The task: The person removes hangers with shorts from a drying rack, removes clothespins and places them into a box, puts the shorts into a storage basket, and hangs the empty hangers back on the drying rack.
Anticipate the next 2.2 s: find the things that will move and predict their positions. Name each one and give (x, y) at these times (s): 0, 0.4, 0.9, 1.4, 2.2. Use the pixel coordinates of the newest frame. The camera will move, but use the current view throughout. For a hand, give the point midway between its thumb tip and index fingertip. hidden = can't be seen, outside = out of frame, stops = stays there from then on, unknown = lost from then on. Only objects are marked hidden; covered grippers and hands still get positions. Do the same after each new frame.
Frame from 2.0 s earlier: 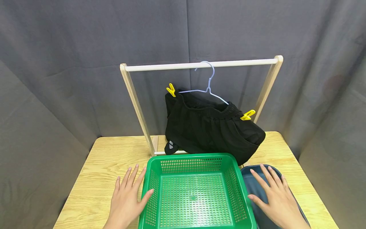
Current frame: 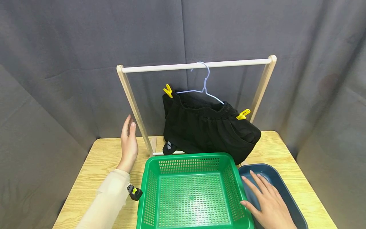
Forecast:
left hand: (136, 119) (135, 106) (140, 104) stops
right hand: (238, 185) (236, 183) (233, 175) (235, 154) (245, 120)

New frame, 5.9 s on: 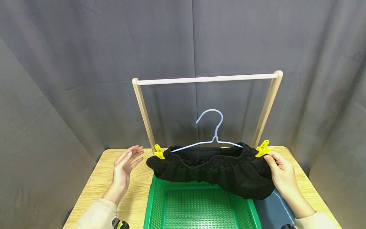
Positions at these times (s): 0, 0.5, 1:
left hand: (139, 147) (153, 154) (160, 158)

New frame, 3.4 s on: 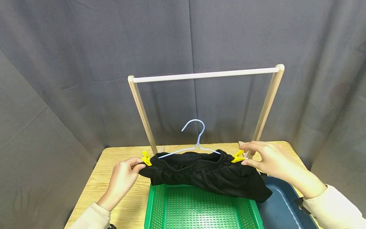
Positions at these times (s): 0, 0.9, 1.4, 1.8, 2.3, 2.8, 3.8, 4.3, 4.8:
light blue hanger: (198, 146) (200, 148) (200, 150) (199, 149) (198, 152) stops
yellow clothespin: (238, 156) (242, 157) (244, 154) (247, 153) (257, 151) (264, 154) (280, 186) (277, 207) (277, 219)
right hand: (238, 154) (243, 150) (246, 147) (251, 146) (260, 145) (265, 151) (276, 180) (270, 198) (269, 209)

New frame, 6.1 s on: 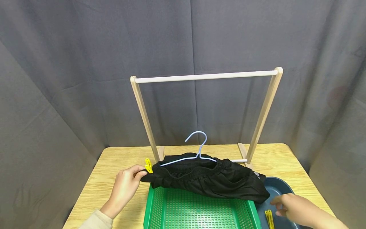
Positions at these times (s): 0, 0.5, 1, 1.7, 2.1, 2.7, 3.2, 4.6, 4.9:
black shorts: (205, 177) (205, 177) (205, 177) (220, 172) (215, 173) (212, 174) (212, 175) (209, 176) (209, 176)
right hand: (267, 205) (258, 193) (224, 185) (177, 179) (164, 172) (158, 160) (153, 160) stops

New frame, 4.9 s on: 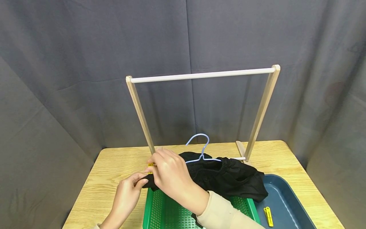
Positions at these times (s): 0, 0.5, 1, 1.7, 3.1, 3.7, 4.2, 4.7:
black shorts: (208, 176) (212, 174) (209, 167) (205, 176) stops
light blue hanger: (202, 156) (197, 152) stops
yellow clothespin: (151, 168) (166, 177) (192, 187) (241, 193) hidden hidden (279, 225) (279, 225)
right hand: (151, 163) (164, 173) (186, 180) (234, 187) (273, 213) unknown

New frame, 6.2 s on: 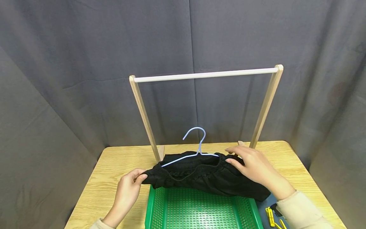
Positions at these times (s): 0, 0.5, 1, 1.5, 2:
light blue hanger: (199, 151) (198, 149) (198, 149) (197, 149) (191, 143)
left hand: (150, 170) (151, 169) (165, 163) (182, 153) (176, 147)

